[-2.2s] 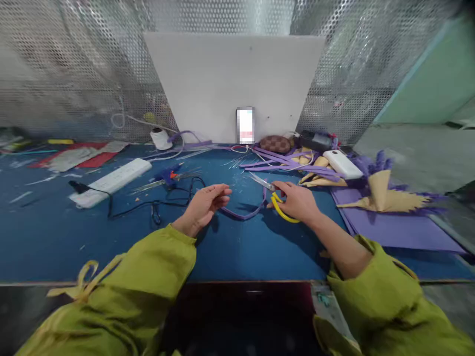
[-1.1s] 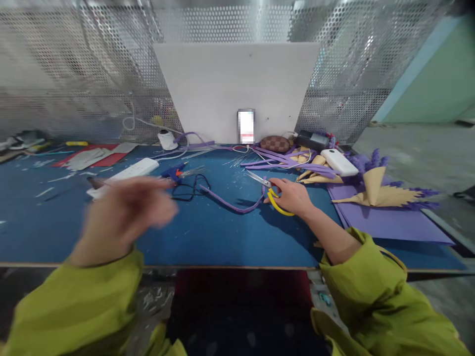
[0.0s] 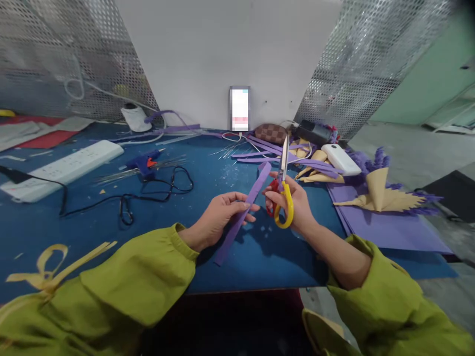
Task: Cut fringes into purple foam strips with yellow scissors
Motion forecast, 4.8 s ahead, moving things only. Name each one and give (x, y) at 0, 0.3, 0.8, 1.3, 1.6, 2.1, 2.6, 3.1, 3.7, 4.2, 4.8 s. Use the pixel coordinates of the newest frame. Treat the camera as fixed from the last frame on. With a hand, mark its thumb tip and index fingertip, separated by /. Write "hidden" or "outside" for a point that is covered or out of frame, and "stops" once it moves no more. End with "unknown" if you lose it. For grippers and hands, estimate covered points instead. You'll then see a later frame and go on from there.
yellow-handled scissors: (284, 188) (277, 196) (275, 197) (273, 199) (271, 199) (276, 202) (269, 207) stops
purple foam strip: (246, 208) (249, 220) (246, 222) (248, 225) (245, 216) (230, 185) (234, 187) stops
left hand: (254, 205)/(251, 203) (259, 214)/(257, 212) (260, 213)/(258, 213) (262, 215)/(259, 216) (258, 206)/(253, 209) (237, 183)/(232, 183) (239, 186)/(235, 185) (241, 189)/(239, 189) stops
right hand: (265, 195)/(269, 176) (259, 207)/(264, 186) (258, 211)/(260, 190) (257, 213)/(257, 190) (257, 211)/(259, 188) (265, 212)/(265, 195) (258, 217)/(263, 205) (258, 217)/(262, 206) (259, 215)/(268, 213) (259, 215)/(270, 213) (260, 217)/(261, 210)

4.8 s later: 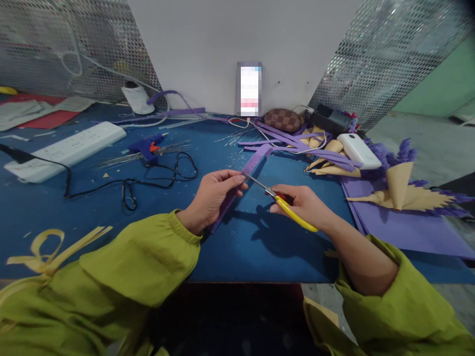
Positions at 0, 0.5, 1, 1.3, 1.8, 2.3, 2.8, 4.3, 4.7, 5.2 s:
purple foam strip: (243, 176) (243, 176) (243, 177) (244, 177) (243, 176) (242, 178) (241, 180) (239, 185) stops
left hand: (249, 177)/(246, 181) (250, 179)/(247, 181) (250, 179)/(247, 181) (248, 177)/(246, 181) (248, 177)/(245, 180) (247, 176)/(240, 169) (241, 169)/(240, 173) (233, 158)/(231, 169) (239, 177)/(237, 180) (235, 173)/(234, 178)
right hand: (267, 209)/(267, 202) (266, 208)/(268, 194) (266, 208)/(273, 201) (266, 209)/(275, 203) (267, 208)/(277, 206) (269, 213)/(269, 206) (272, 213)/(268, 208) (271, 215)/(270, 211) (270, 216)/(268, 209) (270, 216)/(267, 208)

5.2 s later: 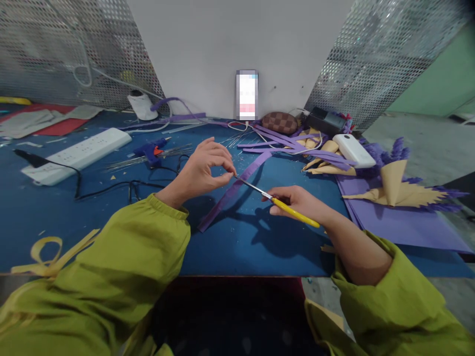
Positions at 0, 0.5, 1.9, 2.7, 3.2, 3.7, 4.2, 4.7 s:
purple foam strip: (237, 184) (238, 185) (243, 173) stops
left hand: (233, 173)/(233, 178) (219, 152)/(216, 165) (246, 177)/(245, 179) stops
right hand: (267, 213)/(265, 206) (267, 213)/(268, 208) (263, 208)/(267, 197) (264, 206)/(276, 204) (264, 207)/(274, 205) (265, 206)/(269, 200) (263, 208)/(267, 194) (264, 207)/(271, 200)

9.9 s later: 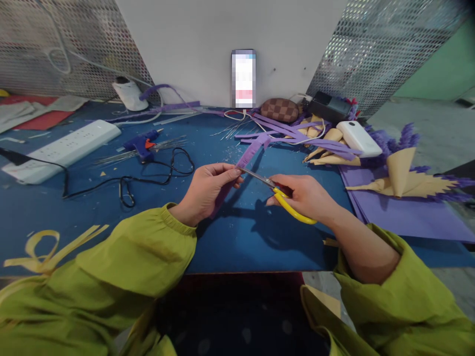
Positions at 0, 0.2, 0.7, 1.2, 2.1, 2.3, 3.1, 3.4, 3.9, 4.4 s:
right hand: (266, 200)/(275, 194) (267, 199)/(276, 195) (267, 199)/(277, 196) (267, 201)/(277, 198) (264, 202)/(268, 187) (266, 200)/(271, 191) (266, 199)/(276, 194) (266, 199)/(277, 194) (265, 201)/(268, 187) (266, 200)/(273, 193)

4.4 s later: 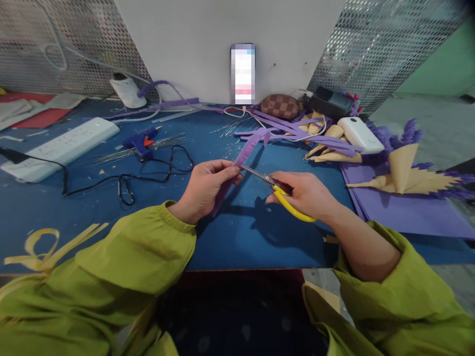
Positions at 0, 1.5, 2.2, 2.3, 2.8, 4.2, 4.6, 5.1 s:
yellow-handled scissors: (276, 189) (277, 189) (276, 189) (275, 189) (276, 188) (278, 190) (276, 189) (279, 177)
purple foam strip: (239, 162) (239, 163) (238, 163) (239, 163) (238, 163) (239, 164) (240, 162) (245, 151)
right hand: (266, 198)/(272, 190) (265, 198)/(274, 190) (264, 199)/(274, 192) (265, 198)/(275, 193) (266, 197)/(277, 194) (265, 197)/(271, 190) (265, 198)/(272, 193) (267, 184)/(281, 185)

